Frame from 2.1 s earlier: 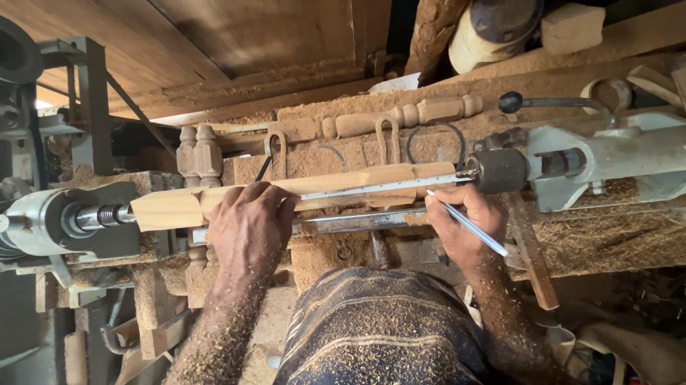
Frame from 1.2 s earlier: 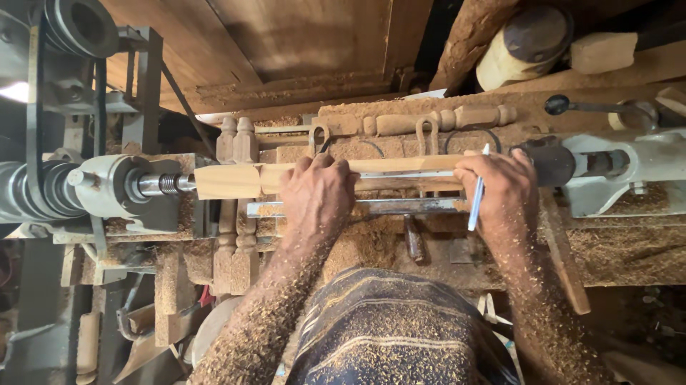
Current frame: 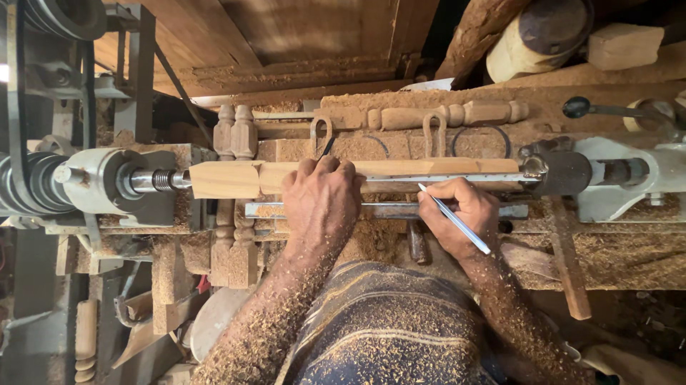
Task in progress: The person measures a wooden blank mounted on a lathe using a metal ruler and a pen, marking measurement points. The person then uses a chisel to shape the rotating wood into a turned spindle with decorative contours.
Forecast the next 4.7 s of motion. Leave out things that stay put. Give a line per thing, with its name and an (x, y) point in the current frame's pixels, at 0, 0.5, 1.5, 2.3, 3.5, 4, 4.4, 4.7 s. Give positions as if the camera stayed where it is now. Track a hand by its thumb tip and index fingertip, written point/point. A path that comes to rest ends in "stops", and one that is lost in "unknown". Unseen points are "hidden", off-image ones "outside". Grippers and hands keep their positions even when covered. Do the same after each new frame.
blue and white pen: (454, 219) (455, 219) (454, 249) (442, 226) (436, 219) stops
right hand: (422, 194)/(433, 190) (421, 194)/(432, 190) (426, 221)/(401, 213) (418, 202)/(421, 197) (407, 195)/(418, 190) stops

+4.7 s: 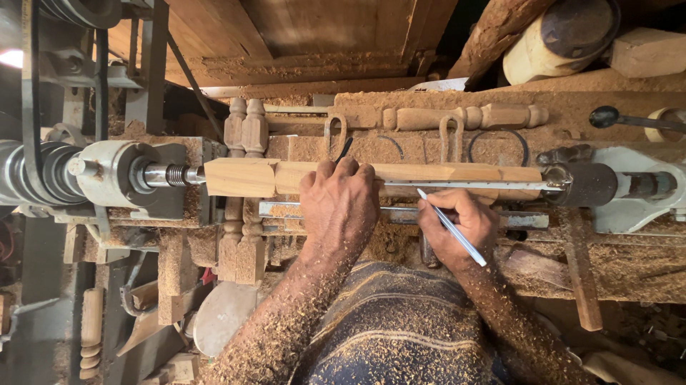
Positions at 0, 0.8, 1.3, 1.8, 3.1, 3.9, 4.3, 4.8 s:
blue and white pen: (452, 228) (450, 224) (450, 223) (443, 223) (544, 200) (500, 187) (509, 190) (503, 192)
tape measure with blue case: (433, 184) (433, 183) (433, 184) (435, 183) (435, 182) (396, 177) (345, 171) (347, 177)
left hand: (375, 184)/(364, 175) (376, 184)/(364, 176) (376, 185)/(364, 177) (372, 184)/(364, 175) (380, 186)/(363, 178) (323, 176)/(309, 172) (239, 172)/(225, 159) (227, 180)/(216, 164)
right hand: (423, 201)/(435, 198) (419, 201)/(430, 196) (420, 200)/(431, 198) (412, 200)/(423, 196) (525, 169)/(524, 154) (475, 180)/(485, 178) (479, 177)/(489, 177) (477, 180)/(490, 184)

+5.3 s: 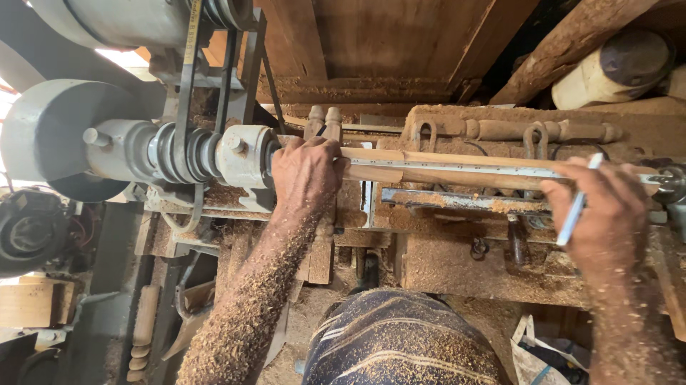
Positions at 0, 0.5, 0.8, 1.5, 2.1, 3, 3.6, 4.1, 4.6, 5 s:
blue and white pen: (579, 200) (500, 224) (496, 198) (456, 178) (462, 181) (472, 223) (490, 170) (491, 186) (467, 176) (466, 177)
tape measure with blue case: (466, 168) (463, 167) (458, 167) (423, 166) (425, 167) (444, 168) (436, 151) (434, 171) (426, 164) (426, 165)
left hand: (346, 164)/(335, 154) (342, 164)/(332, 154) (343, 164)/(332, 157) (353, 165)/(342, 152) (343, 166)/(331, 155) (340, 164)/(332, 156) (330, 162)/(334, 158) (349, 167)/(342, 158) (349, 160)/(345, 150) (344, 161)/(347, 154)
right hand: (544, 182)/(563, 176) (479, 194)/(469, 185) (476, 179)/(481, 166) (438, 166)/(443, 160) (441, 172)/(448, 164) (446, 194)/(446, 188) (459, 149)/(470, 133) (465, 175)/(472, 168) (442, 168)/(448, 156) (442, 171)/(448, 154)

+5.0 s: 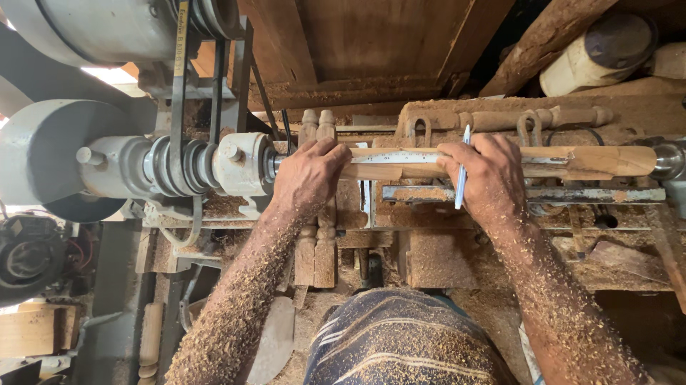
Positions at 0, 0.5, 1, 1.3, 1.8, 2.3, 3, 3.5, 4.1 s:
blue and white pen: (463, 168) (495, 194) (473, 199) (472, 203) (474, 203) (487, 204) stops
tape measure with blue case: (423, 158) (444, 157) (457, 164) stops
left hand: (342, 161)/(344, 154) (338, 169)/(347, 158) (342, 179)/(352, 165) (343, 186)/(355, 169) (346, 185)/(355, 169) (344, 182)/(353, 168) (336, 186)/(350, 168) stops
right hand: (439, 164)/(443, 147) (461, 170)/(455, 170) (436, 181)/(446, 179) (435, 184)/(443, 182) (435, 184)/(443, 182) (445, 188)/(453, 188) (450, 185)/(456, 183) stops

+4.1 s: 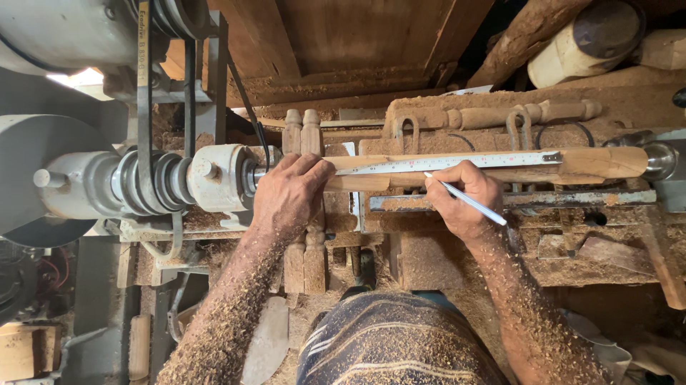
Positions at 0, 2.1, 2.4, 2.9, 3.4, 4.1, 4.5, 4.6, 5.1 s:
blue and white pen: (466, 199) (683, 247) (680, 261) (585, 292) (595, 199) stops
tape measure with blue case: (439, 163) hidden hidden outside stops
partly turned wooden blank: (444, 169) (444, 169) (444, 169) (428, 167) (436, 168) stops
left hand: (319, 184)/(329, 168) (385, 234)/(372, 202) (383, 218)/(357, 182) (530, 139)/(476, 147) (533, 146)/(478, 159) (528, 150)/(474, 161) (532, 161)/(471, 150) (533, 160)/(471, 152) (530, 150)/(481, 168)
right hand: (431, 177)/(437, 179) (680, 215)/outside (647, 240)/(654, 218) (583, 300)/(589, 224) (601, 217)/(607, 190) (596, 212)/(597, 190) (596, 212)/(593, 194) stops

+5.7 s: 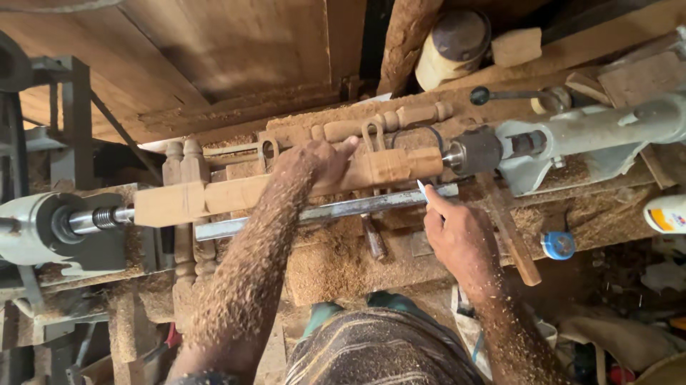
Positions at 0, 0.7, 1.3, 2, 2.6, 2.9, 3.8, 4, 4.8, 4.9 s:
blue and white pen: (422, 190) (423, 191) (372, 202) (368, 202) (370, 201) (370, 202) (372, 200) (372, 200) (353, 202) (353, 201)
left hand: (356, 137)/(325, 178) (351, 151)/(317, 185) (308, 170)/(273, 188) (312, 176)/(283, 173) (316, 155)/(294, 179) (320, 162)/(291, 191) (311, 163)/(285, 170) (296, 181)/(262, 181) (238, 196)/(203, 174) (238, 195)/(204, 177)
right hand: (427, 206)/(426, 188) (429, 208)/(428, 190) (380, 221)/(383, 197) (371, 219)/(374, 196) (375, 219)/(376, 199) (375, 219)/(376, 198) (376, 218)/(379, 197) (376, 216)/(379, 196) (357, 220)/(361, 199) (357, 219)/(361, 198)

